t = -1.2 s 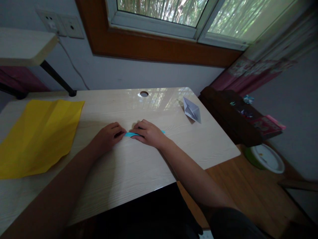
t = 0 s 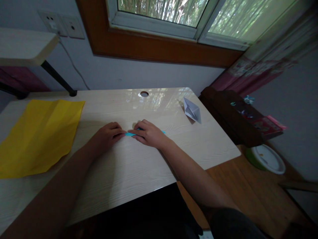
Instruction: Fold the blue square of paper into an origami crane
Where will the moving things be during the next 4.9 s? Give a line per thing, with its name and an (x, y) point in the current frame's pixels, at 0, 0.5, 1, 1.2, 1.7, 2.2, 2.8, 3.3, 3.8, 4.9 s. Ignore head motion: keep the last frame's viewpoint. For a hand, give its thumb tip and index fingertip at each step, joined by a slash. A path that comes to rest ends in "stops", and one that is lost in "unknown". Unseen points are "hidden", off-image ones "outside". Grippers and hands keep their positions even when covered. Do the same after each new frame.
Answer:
blue origami paper: (133, 135) (132, 135) (132, 135) (131, 135) (133, 134) (138, 132) (136, 127) (133, 130) (133, 131) (138, 143)
left hand: (124, 135)/(127, 134) (123, 135)/(125, 136) (122, 135)/(123, 137) (122, 136)/(124, 137) (123, 134)/(123, 135) (123, 132)/(122, 133) (127, 129)/(126, 130) (123, 125)/(124, 129) (124, 124)/(126, 125) (126, 126)/(125, 132)
right hand: (134, 138)/(128, 133) (134, 138)/(128, 133) (134, 138)/(129, 133) (134, 138)/(129, 133) (134, 137)/(129, 132) (138, 129)/(135, 126) (139, 124)/(135, 122) (133, 129)/(130, 127) (134, 129)/(135, 129) (130, 133)/(135, 130)

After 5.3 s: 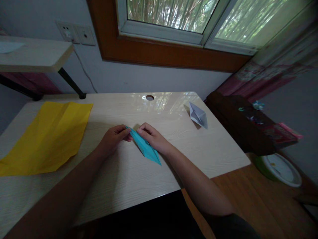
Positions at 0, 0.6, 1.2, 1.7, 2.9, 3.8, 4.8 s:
blue origami paper: (145, 146) (145, 147) (145, 147) (147, 148) (147, 153) stops
right hand: (138, 131)/(140, 134) (138, 135)/(141, 135) (136, 137)/(139, 135) (137, 134)/(139, 136) (135, 137)/(138, 135) stops

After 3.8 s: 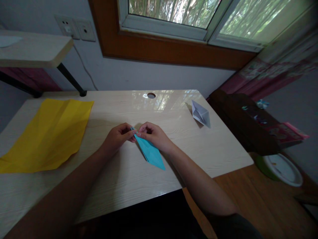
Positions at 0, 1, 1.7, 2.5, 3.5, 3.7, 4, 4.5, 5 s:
blue origami paper: (149, 151) (149, 151) (149, 151) (149, 150) (140, 130) (139, 129) (142, 129) (144, 132) (142, 114)
left hand: (138, 132)/(134, 134) (138, 132)/(134, 134) (136, 129)/(134, 134) (138, 131)/(136, 133) (125, 120)/(126, 121) (123, 119)/(123, 121) (125, 122)/(125, 125) (136, 135)/(135, 135) (131, 124)/(128, 125)
right hand: (137, 135)/(140, 133) (136, 135)/(140, 133) (137, 136)/(139, 134) (137, 134)/(139, 132) (143, 131)/(139, 128) (144, 129)/(140, 125) (147, 128)/(142, 126) (148, 129)/(144, 128) (150, 122)/(151, 125)

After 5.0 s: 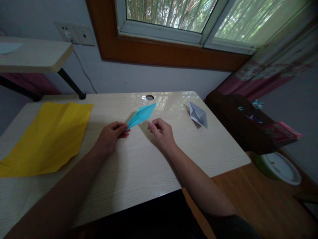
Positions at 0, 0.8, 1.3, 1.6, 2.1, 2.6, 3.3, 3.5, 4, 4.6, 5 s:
blue origami paper: (141, 116) (131, 123) (135, 120) (133, 124) (130, 125) (130, 125) (132, 124) (135, 122) (135, 127) (137, 133) (140, 139)
left hand: (130, 126)/(127, 127) (142, 142)/(141, 145) (133, 133)/(123, 118) (133, 136)/(133, 130) (134, 133)/(132, 133) (131, 127)/(121, 127) (131, 128)/(118, 112) (134, 131)/(132, 126) (136, 134)/(134, 129) (136, 139)/(135, 123) (133, 143)/(135, 125)
right hand: (149, 124)/(150, 127) (137, 136)/(137, 135) (142, 133)/(141, 131) (142, 137)/(139, 134) (141, 134)/(141, 133) (142, 132)/(142, 129) (136, 140)/(134, 141) (136, 139)/(134, 139) (136, 144)/(133, 144) (146, 129)/(146, 120) (144, 136)/(141, 135)

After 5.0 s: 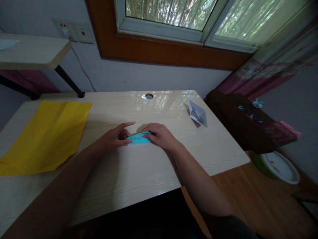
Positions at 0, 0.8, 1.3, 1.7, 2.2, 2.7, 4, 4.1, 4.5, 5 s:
blue origami paper: (139, 138) (140, 137) (138, 137) (138, 138) (138, 139) (138, 139) (148, 140) (149, 139) (151, 139) (148, 137)
left hand: (131, 142)/(134, 123) (132, 136)/(132, 135) (131, 137)/(133, 136) (129, 136)/(130, 137) (130, 136)/(129, 138) (127, 137)/(133, 137) (142, 150)/(147, 143) (143, 153)/(148, 145) (143, 158)/(150, 147) (143, 156)/(151, 147)
right hand: (143, 135)/(140, 133) (142, 134)/(142, 134) (140, 140)/(140, 135) (141, 137)/(139, 134) (140, 137)/(140, 137) (145, 140)/(139, 136) (152, 137)/(148, 136) (153, 137)/(148, 135) (154, 137)/(149, 133) (152, 135)/(149, 133)

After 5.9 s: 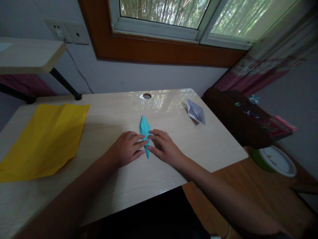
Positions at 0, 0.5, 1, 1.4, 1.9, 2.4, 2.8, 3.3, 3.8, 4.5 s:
blue origami paper: (146, 135) (145, 134) (145, 135) (141, 138) (139, 139) stops
left hand: (143, 152)/(148, 143) (142, 150)/(147, 141) (141, 145)/(146, 135) (138, 140)/(140, 133) (135, 136)/(133, 135) (134, 137)/(132, 137) (135, 137)/(133, 137) (136, 140)/(134, 139) (137, 137)/(133, 139) (136, 134)/(133, 131)
right hand: (149, 149)/(147, 139) (145, 154)/(146, 138) (145, 154)/(146, 140) (144, 159)/(143, 142) (145, 160)/(142, 145) (145, 161)/(141, 146) (144, 162)/(140, 144) (145, 162)/(137, 150) stops

